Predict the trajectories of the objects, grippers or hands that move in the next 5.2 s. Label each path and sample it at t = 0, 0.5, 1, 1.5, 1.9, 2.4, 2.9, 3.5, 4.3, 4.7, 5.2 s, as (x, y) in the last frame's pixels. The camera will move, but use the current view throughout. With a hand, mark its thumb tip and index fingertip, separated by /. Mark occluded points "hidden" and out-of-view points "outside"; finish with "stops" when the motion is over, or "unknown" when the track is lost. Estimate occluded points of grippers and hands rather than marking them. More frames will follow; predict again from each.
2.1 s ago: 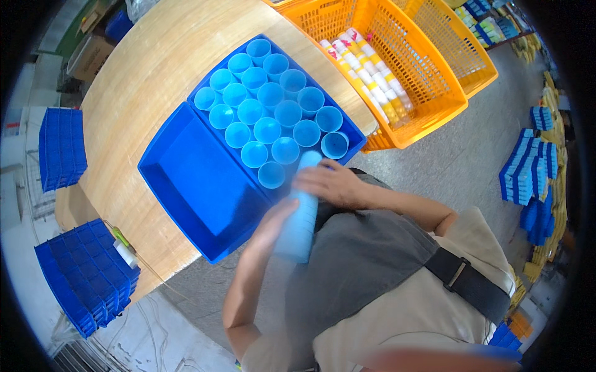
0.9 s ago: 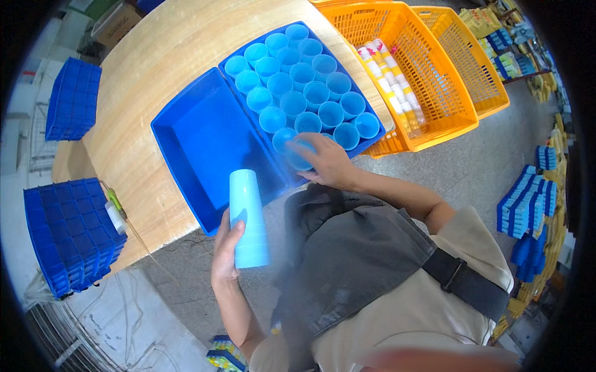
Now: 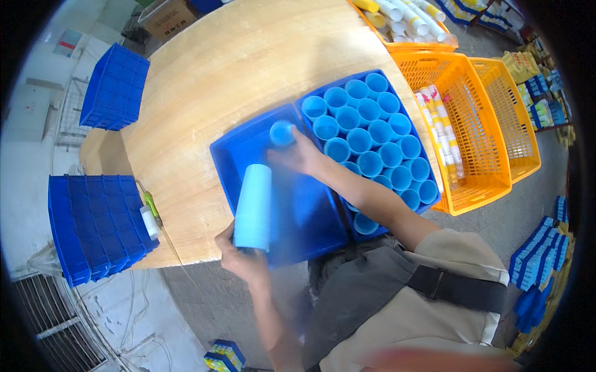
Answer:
short stack of light blue cups: (253, 207) (234, 188) (250, 190) hidden hidden hidden hidden hidden hidden hidden hidden
long stack of light blue cups: hidden hidden hidden hidden hidden (480, 126) (481, 122) (514, 139) (462, 214) (430, 300) (378, 355)
left hand: (251, 223)/(236, 219) (215, 205)/(211, 195) (226, 202)/(231, 187) (213, 144)/(209, 132) (416, 178)/(414, 165) (475, 209)/(468, 204) (480, 205)/(475, 205) (467, 236)/(461, 231) (431, 277)/(423, 276) (371, 338)/(353, 312) (312, 352)/(319, 335)
right hand: (289, 127)/(275, 142) (253, 152)/(244, 165) (272, 156)/(263, 161) (315, 170)/(300, 173) (491, 166)/(484, 153) (490, 157)/(490, 157) (493, 154)/(493, 149) (506, 191)/(503, 180) (463, 249)/(462, 234) (465, 292)/(464, 274) (452, 351)/(431, 350)

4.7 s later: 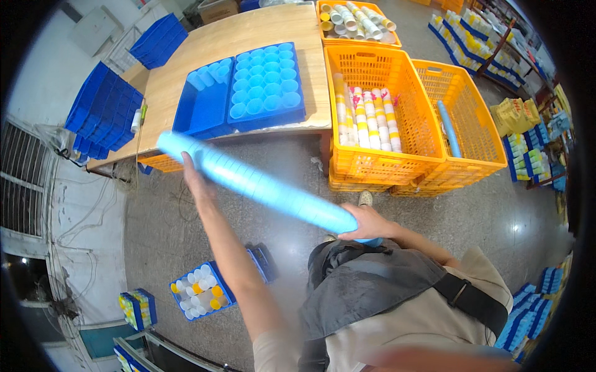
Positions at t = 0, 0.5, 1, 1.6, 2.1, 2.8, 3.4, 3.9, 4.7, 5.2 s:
long stack of light blue cups: (268, 191) (223, 286) (186, 160) (167, 117) (157, 133) (153, 128) (151, 136) (159, 141) (150, 154) (149, 153)
left hand: (184, 161)/(193, 154) (162, 218)/(177, 211) (177, 114)/(196, 115) (175, 86)/(190, 88) (170, 92)/(180, 98) (176, 93)/(184, 101) (170, 102)/(180, 110) (177, 105)/(186, 113) (164, 113)/(175, 120) (168, 119)/(181, 126)
right hand: (342, 237)/(342, 211) (248, 234)/(235, 236) (185, 105)/(185, 116) (206, 79)/(197, 88) (198, 87)/(191, 96) (202, 88)/(199, 101) (196, 98)/(190, 108) (201, 96)/(198, 106) (194, 109)/(186, 120) (206, 110)/(198, 123)

